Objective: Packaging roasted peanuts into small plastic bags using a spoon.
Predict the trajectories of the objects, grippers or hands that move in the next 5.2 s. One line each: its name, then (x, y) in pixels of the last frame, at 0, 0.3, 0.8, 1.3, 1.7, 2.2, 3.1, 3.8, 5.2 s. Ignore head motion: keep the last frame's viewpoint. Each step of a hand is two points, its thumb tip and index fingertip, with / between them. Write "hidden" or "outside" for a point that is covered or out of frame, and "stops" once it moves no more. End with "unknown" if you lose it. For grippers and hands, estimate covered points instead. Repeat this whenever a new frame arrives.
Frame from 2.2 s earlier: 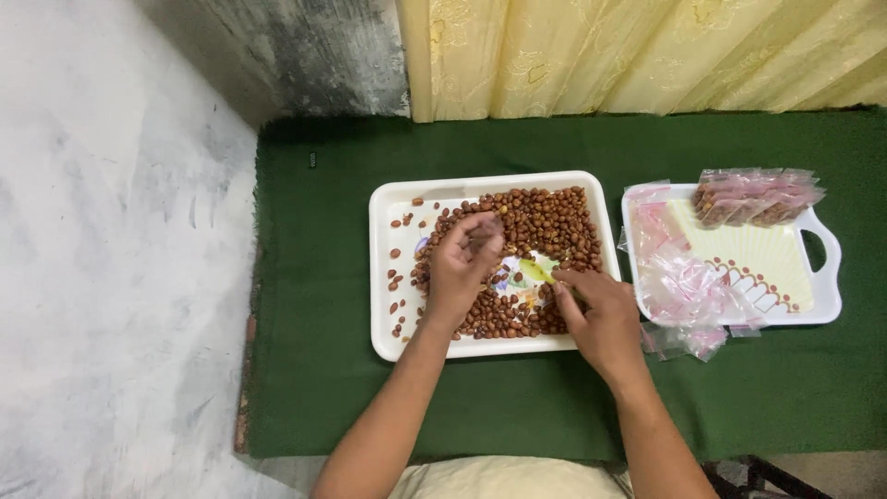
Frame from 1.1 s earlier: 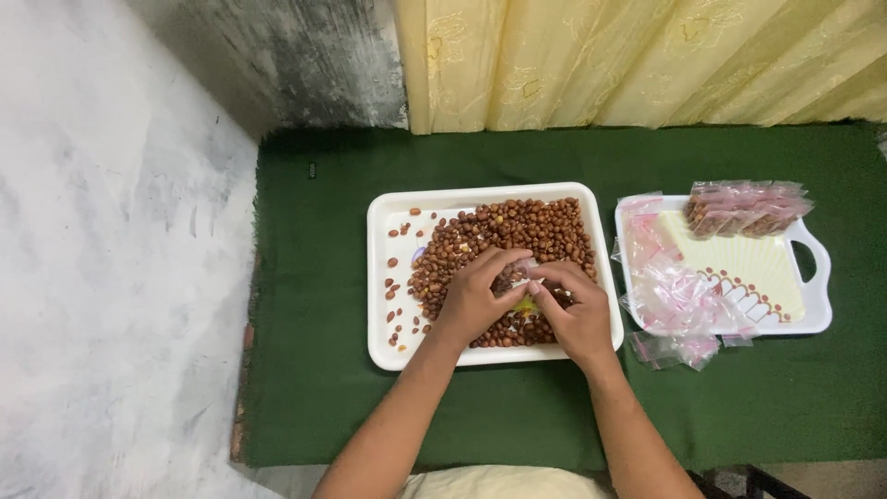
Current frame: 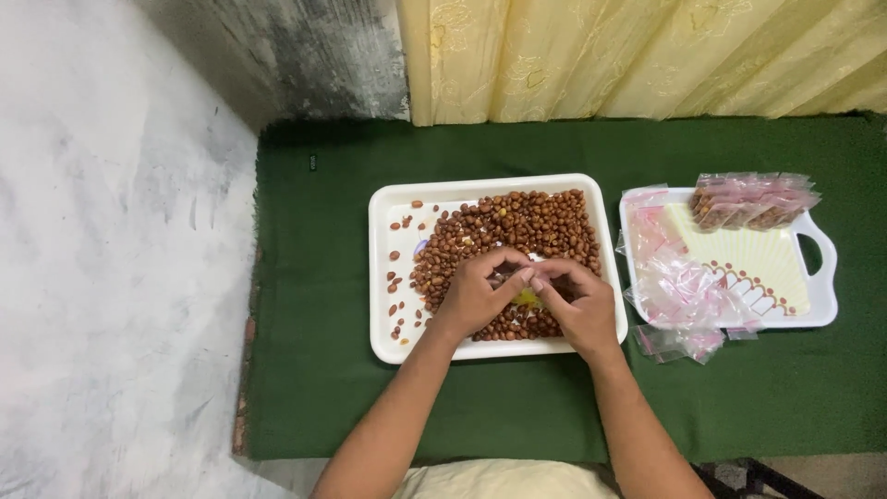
small clear plastic bag of peanuts: (521, 273) (523, 272) (530, 272) (544, 275) (545, 273) (655, 272) (763, 234) (809, 223) (804, 212)
left hand: (527, 272)/(529, 265) (531, 273)/(532, 252) (534, 281)/(532, 248) (528, 271)/(531, 245) (539, 281)/(539, 246) (539, 283)/(538, 247) (533, 273)/(536, 253) stops
right hand: (535, 284)/(537, 272) (542, 279)/(543, 274) (545, 277)/(545, 275) (559, 276)/(556, 276) (556, 272)/(555, 271) (664, 266)/(657, 263) (772, 241)/(766, 225) (821, 233)/(817, 221) (807, 223)/(814, 203)

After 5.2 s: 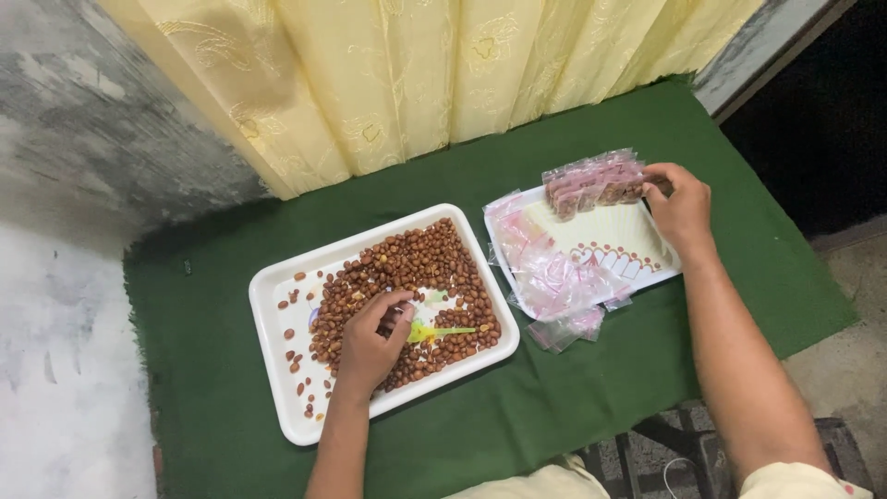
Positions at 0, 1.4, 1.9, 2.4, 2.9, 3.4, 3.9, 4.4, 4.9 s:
small clear plastic bag: hidden hidden hidden hidden hidden (487, 283) (434, 308) (425, 315) (417, 309)
left hand: (409, 311)/(412, 296) (408, 310)/(413, 296) (412, 312)/(416, 298) (415, 321)/(415, 302) (416, 311)/(421, 297) (418, 310)/(414, 284) (405, 309)/(403, 282) (414, 313)/(410, 287) (398, 305)/(391, 280)
right hand: (647, 191)/(645, 174) (637, 208)/(646, 201) (637, 207)/(645, 197) (616, 251)/(625, 235) (627, 271)/(623, 242) (492, 275)/(490, 242) (443, 303)/(437, 279) (434, 300)/(433, 276) (431, 309)/(430, 271)

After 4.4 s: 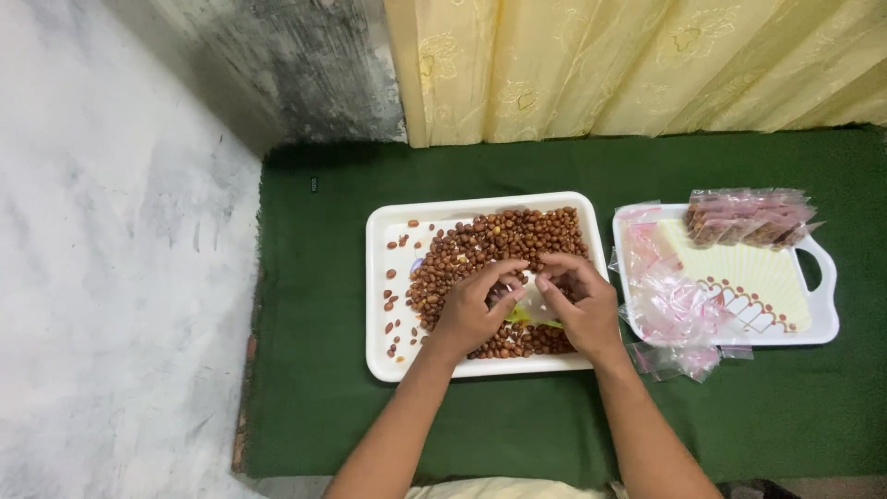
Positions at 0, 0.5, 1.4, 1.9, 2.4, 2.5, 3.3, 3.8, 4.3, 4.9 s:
small clear plastic bag: (528, 295) (523, 287) (521, 298) (518, 294) (508, 293) (511, 292) (520, 288) (519, 289) (520, 286) (514, 289)
left hand: (521, 289)/(524, 262) (507, 277)/(507, 250) (535, 316)/(541, 280) (531, 308)/(533, 273) (524, 298)/(524, 270) (526, 299)/(526, 271) (530, 303)/(533, 258) (531, 307)/(532, 264) (501, 276)/(502, 244) (527, 303)/(530, 269)
right hand: (540, 283)/(545, 260) (535, 291)/(544, 254) (533, 292)/(542, 250) (533, 290)/(542, 252) (526, 297)/(524, 286) (524, 298)/(520, 290) (531, 292)/(530, 288) (530, 294)/(528, 293) (542, 285)/(536, 287) (527, 298)/(517, 294)

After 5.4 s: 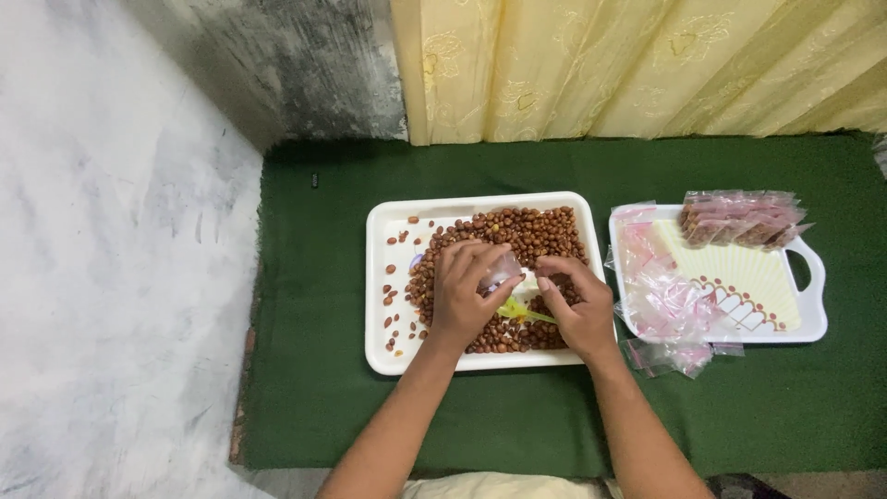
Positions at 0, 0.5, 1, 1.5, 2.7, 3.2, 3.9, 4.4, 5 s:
yellow-green plastic spoon: (525, 313) (525, 308) (502, 331) (498, 319) (596, 307) (566, 298) (566, 289) (543, 282) (544, 278)
small clear plastic bag: (500, 270) (496, 267) (475, 256) (473, 260) (492, 268) (500, 273) (507, 285) stops
left hand: (518, 279)/(508, 247) (520, 274)/(505, 242) (500, 257)/(479, 229) (496, 257)/(479, 232) (512, 270)/(501, 245) (519, 281)/(511, 255) (526, 296)/(523, 266) stops
right hand: (541, 279)/(539, 260) (540, 318)/(538, 309) (520, 339)/(516, 334) (513, 330)/(513, 325) (610, 316)/(607, 308) (572, 303)/(576, 302) (576, 298)/(578, 293) (555, 295)/(553, 284) (559, 293)/(553, 281)

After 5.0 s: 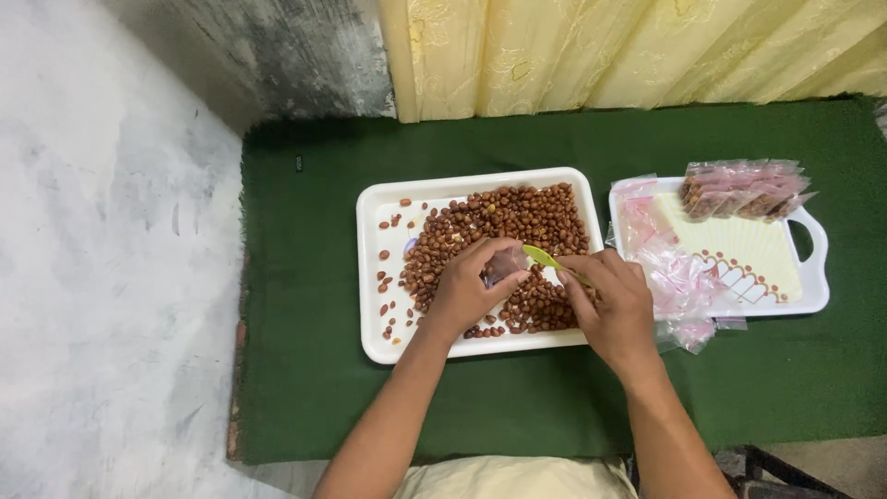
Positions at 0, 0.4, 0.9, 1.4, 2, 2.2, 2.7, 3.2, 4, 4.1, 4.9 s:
yellow-green plastic spoon: (547, 259) (576, 280) (554, 282) (569, 272) (558, 259) (572, 270) (562, 278) (554, 273) (554, 251) (540, 253) (565, 275)
small clear plastic bag: (504, 265) (507, 263) (507, 261) (508, 265) (507, 263) (483, 247) (473, 235) (485, 245) (502, 258) (501, 258) (469, 238)
left hand: (526, 275)/(519, 243) (527, 273)/(521, 242) (525, 271)/(520, 243) (526, 278)/(520, 246) (527, 273)/(521, 243) (502, 247)/(499, 224) (489, 238)/(486, 220) (506, 247)/(496, 223) (524, 269)/(516, 236) (523, 268)/(514, 235) (489, 237)/(477, 216)
right hand: (561, 273)/(554, 261) (595, 292)/(586, 280) (568, 290)/(563, 281) (585, 283)/(579, 268) (571, 276)/(568, 260) (586, 283)/(584, 271) (572, 290)/(572, 281) (563, 281)/(561, 274) (568, 263)/(563, 250) (551, 266)/(547, 251) (576, 289)/(576, 275)

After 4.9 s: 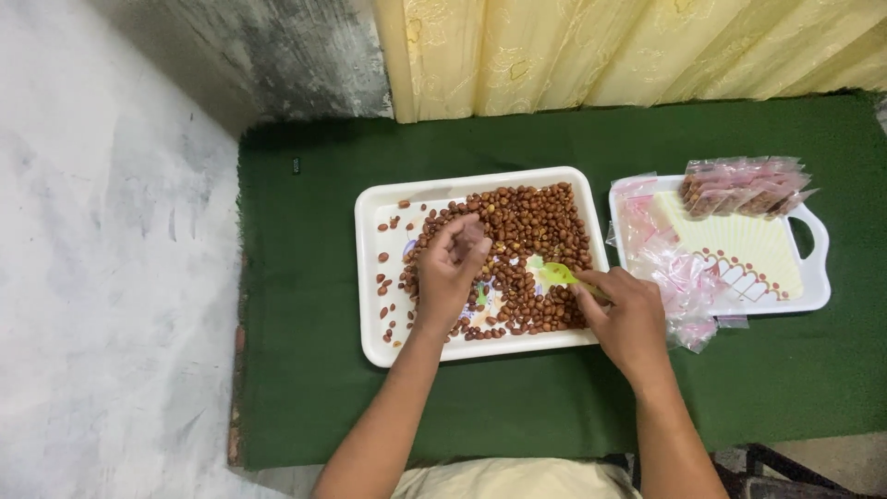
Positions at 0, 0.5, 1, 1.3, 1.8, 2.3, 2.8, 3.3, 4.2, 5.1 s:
yellow-green plastic spoon: (565, 277) (542, 266) (543, 266) (555, 266) (541, 261) (569, 261) (553, 268) (539, 263) (538, 261) (559, 266)
small clear plastic bag: (468, 240) (481, 249) (488, 249) (487, 249) (500, 263) (494, 252) (492, 252) (494, 251) (499, 262) (487, 251)
left hand: (489, 239)/(477, 218) (508, 255)/(491, 225) (510, 257)/(495, 227) (509, 256)/(495, 228) (526, 272)/(516, 235) (516, 263)/(501, 228) (514, 259)/(502, 227) (516, 260)/(504, 230) (522, 275)/(515, 240) (510, 261)/(493, 222)
right hand: (576, 291)/(576, 277) (551, 279)/(548, 268) (556, 278)/(553, 267) (569, 279)/(565, 268) (555, 274)/(546, 259) (582, 281)/(581, 265) (561, 279)/(563, 272) (546, 274)/(544, 266) (548, 275)/(545, 261) (570, 281)/(569, 268)

